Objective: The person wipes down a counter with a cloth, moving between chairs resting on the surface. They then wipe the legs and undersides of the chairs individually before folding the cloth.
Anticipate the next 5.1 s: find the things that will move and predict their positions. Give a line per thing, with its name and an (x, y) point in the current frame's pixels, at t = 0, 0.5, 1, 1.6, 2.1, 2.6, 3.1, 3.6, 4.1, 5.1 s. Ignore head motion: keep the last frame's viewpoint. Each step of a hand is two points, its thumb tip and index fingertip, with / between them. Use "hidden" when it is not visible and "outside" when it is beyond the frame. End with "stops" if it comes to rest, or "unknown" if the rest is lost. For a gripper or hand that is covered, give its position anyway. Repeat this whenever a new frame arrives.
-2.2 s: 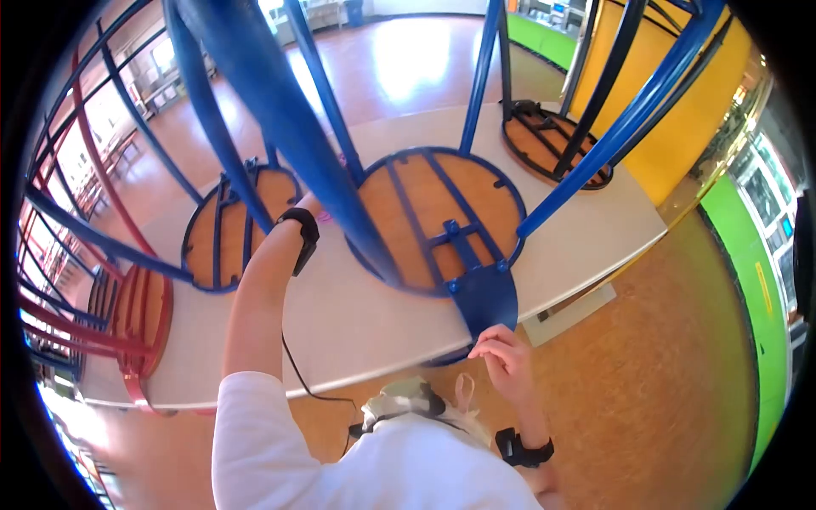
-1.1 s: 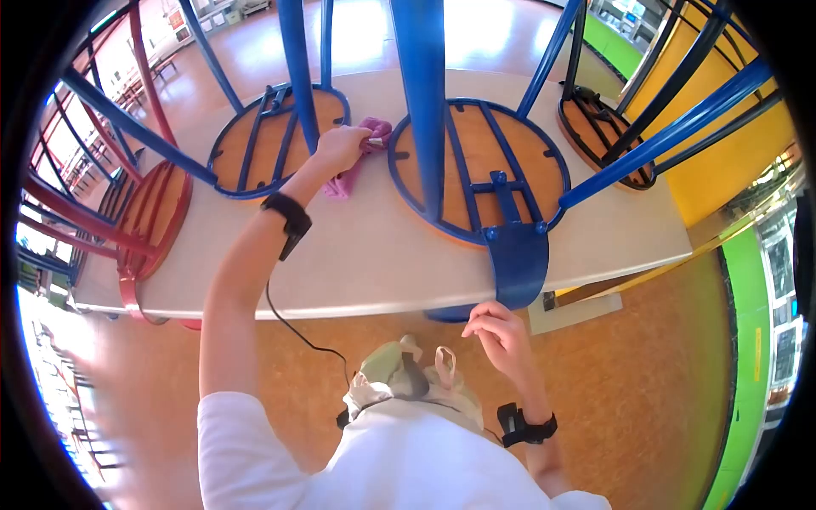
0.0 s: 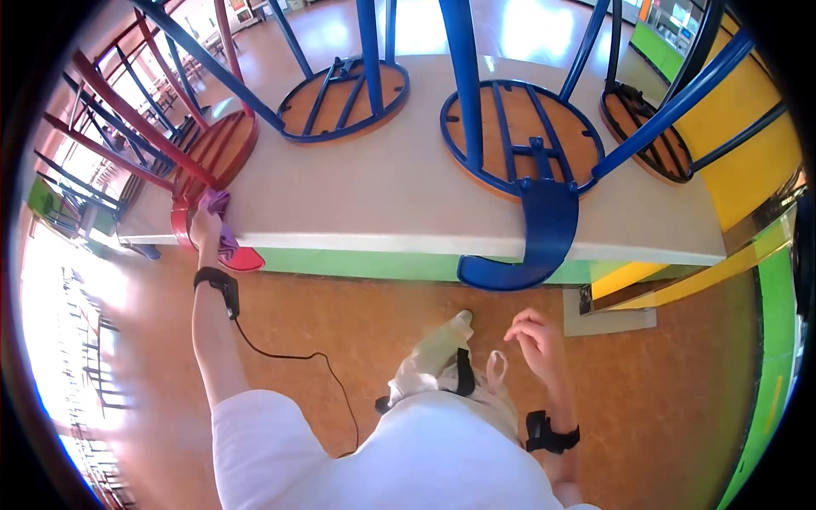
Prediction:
purple cloth: (219, 219) (411, 226) (250, 187) (577, 293) (675, 210) (601, 147) (575, 104) (615, 204) (704, 229) (704, 209)
left hand: (214, 207)/(215, 191) (370, 242)/(396, 217) (249, 187)/(251, 177) (551, 321)/(582, 290) (572, 177)/(575, 160) (575, 180)/(568, 165) (571, 180)/(562, 173) (580, 182)/(569, 171) stops
right hand: (521, 330)/(511, 333) (485, 328)/(474, 333) (488, 318)/(477, 320) (573, 307)/(560, 281) (668, 215)/(675, 216) (606, 135)/(610, 124) (581, 102)/(577, 97) (621, 224)/(617, 207) (705, 225)/(705, 217) (703, 202)/(705, 197)

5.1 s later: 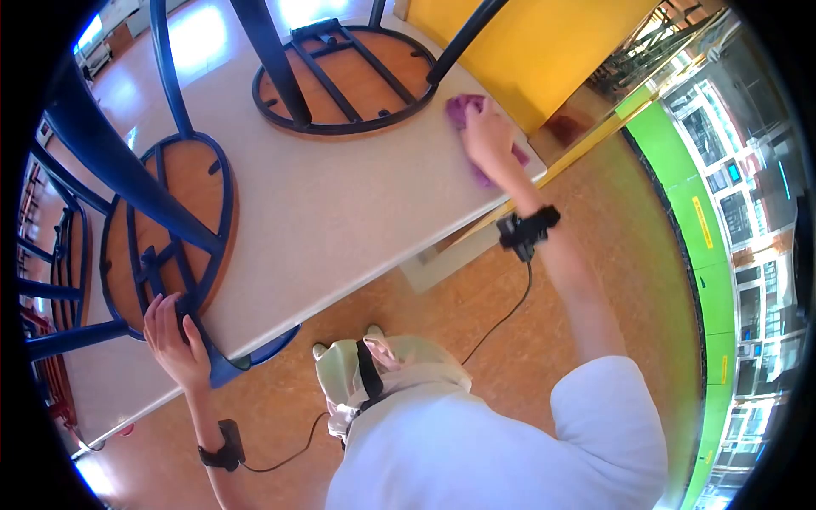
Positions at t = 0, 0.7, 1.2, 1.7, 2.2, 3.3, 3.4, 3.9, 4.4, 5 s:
purple cloth: (474, 127) (461, 173) (279, 299) (387, 188) (320, 346) outside outside outside outside hidden
left hand: (182, 309)/(175, 293) (183, 313)/(174, 293) (183, 315)/(175, 294) (182, 311)/(173, 294) (196, 418)/(193, 398) outside outside unknown
right hand: (468, 119)/(471, 108) (464, 163)/(460, 137) (287, 304)/(264, 294) (391, 196)/(381, 172) (343, 353)/(315, 344) outside outside unknown

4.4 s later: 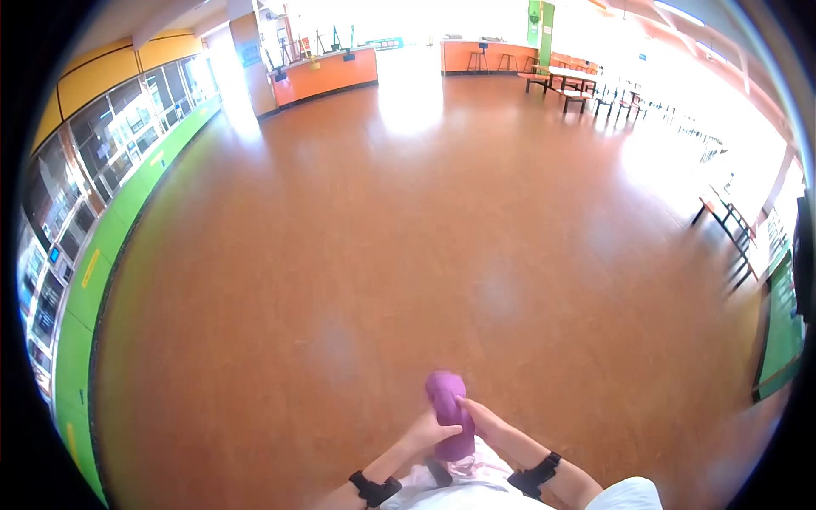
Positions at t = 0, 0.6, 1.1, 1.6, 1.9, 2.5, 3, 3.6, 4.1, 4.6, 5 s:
purple cloth: (449, 411) (386, 187) (364, 128) (356, 102) (345, 98) (320, 85) (309, 80) (296, 81) (296, 76) (310, 84) (318, 92)
left hand: (457, 423)/(455, 399) (386, 186)/(386, 182) (364, 124)/(360, 126) (355, 101)/(355, 104) (343, 97)/(346, 99) (318, 87)/(322, 87) (307, 79)/(311, 79) (296, 81)/(298, 83) (295, 75)/(295, 77) (280, 90)/(279, 92) (286, 83)/(286, 85)
right hand: (459, 392)/(445, 396) (397, 180)/(395, 186) (368, 126)/(371, 131) (357, 96)/(359, 99) (344, 95)/(343, 94) (319, 82)/(317, 82) (309, 79)/(307, 79) (298, 78)/(298, 78) (297, 74)/(295, 77) (309, 83)/(310, 85) (316, 93)/(317, 93)

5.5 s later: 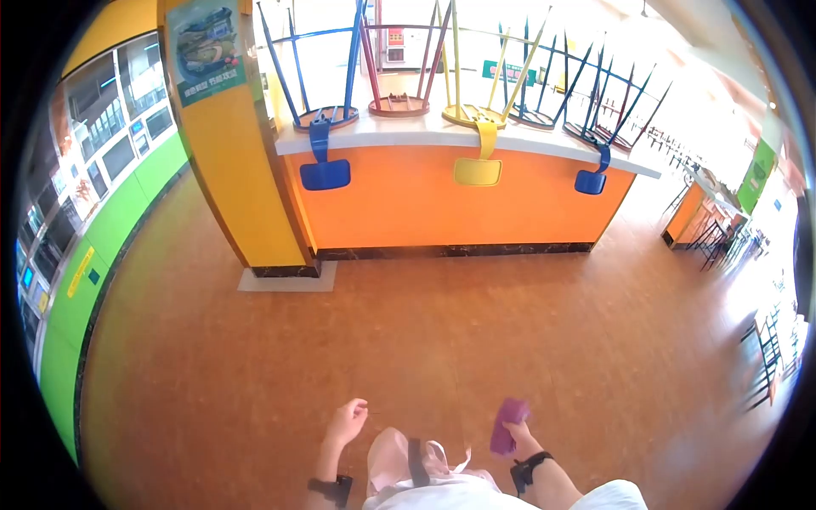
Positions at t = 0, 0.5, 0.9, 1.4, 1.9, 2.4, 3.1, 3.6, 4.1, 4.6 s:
purple cloth: (509, 426) (445, 260) (435, 139) (421, 87) (421, 87) (419, 92) (420, 93) (408, 114) (393, 116) (363, 119)
left hand: (367, 407)/(364, 400) (326, 230)/(325, 230) (369, 144)/(373, 146) (373, 91)/(365, 88) (377, 85)/(373, 86) (376, 87)/(372, 87) (376, 87)/(370, 86) (326, 106)/(327, 106) (296, 121)/(298, 120) (316, 112)/(317, 108)
right hand: (502, 419)/(504, 410) (444, 252)/(448, 252) (439, 135)/(439, 134) (424, 88)/(425, 83) (423, 88)/(424, 83) (423, 92)/(424, 85) (424, 94)/(421, 89) (409, 117)/(410, 112) (392, 118)/(392, 114) (365, 120)/(364, 115)

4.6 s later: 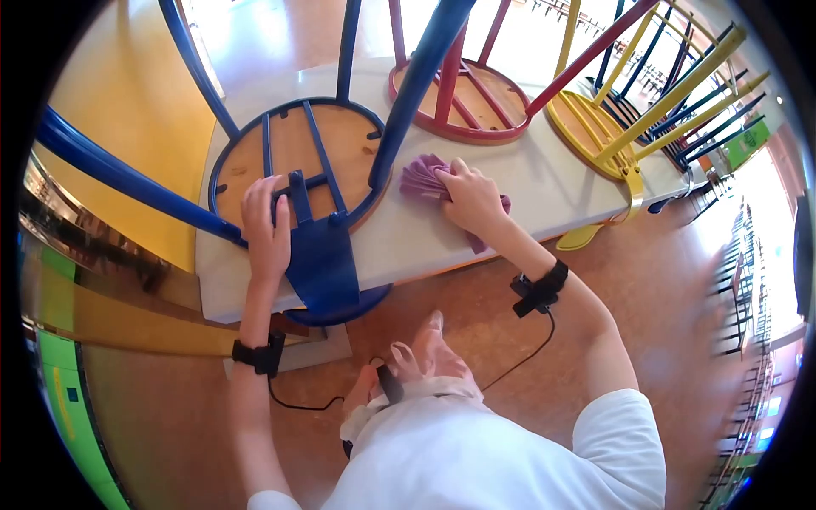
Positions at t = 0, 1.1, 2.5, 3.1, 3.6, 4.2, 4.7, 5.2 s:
purple cloth: (436, 185) (575, 188) (225, 286) (250, 322) (316, 276) (425, 328) (431, 131) (565, 140)
left hand: (282, 195)/(279, 174) (281, 195)/(277, 180) (245, 294)/(238, 276) (246, 337)/(229, 304) (320, 311)/(323, 288) (395, 350)/(402, 308) (431, 141)/(425, 126) (570, 155)/(569, 138)
right hand: (446, 194)/(435, 171) (573, 181)/(576, 179) (354, 328)/(328, 323) (394, 316)/(376, 315) (436, 319)/(418, 315) (476, 283)/(460, 280) (613, 232)/(606, 228) (627, 225)/(622, 222)

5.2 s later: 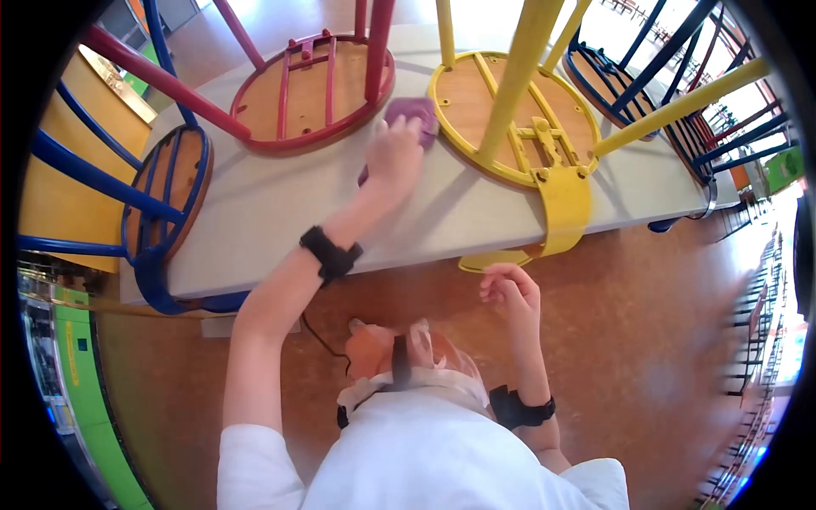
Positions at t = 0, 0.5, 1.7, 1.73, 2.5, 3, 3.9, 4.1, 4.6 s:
purple cloth: (407, 127) (482, 214) (212, 208) (208, 213) (347, 224) (178, 273) (658, 256) (636, 200) (636, 170)
left hand: (415, 151)/(418, 124) (451, 237)/(479, 218) (212, 229)/(211, 202) (210, 235)/(208, 208) (336, 252)/(349, 229) (188, 293)/(176, 267) (655, 258)/(653, 225) (630, 218)/(635, 190) (641, 168)/(633, 150)
right hand: (501, 277)/(488, 270) (510, 268)/(496, 263) (490, 285)/(476, 284) (490, 285)/(475, 284) (446, 294)/(431, 292) (391, 326)/(376, 322) (635, 325)/(629, 320) (656, 313)/(651, 307) (688, 238)/(685, 233)

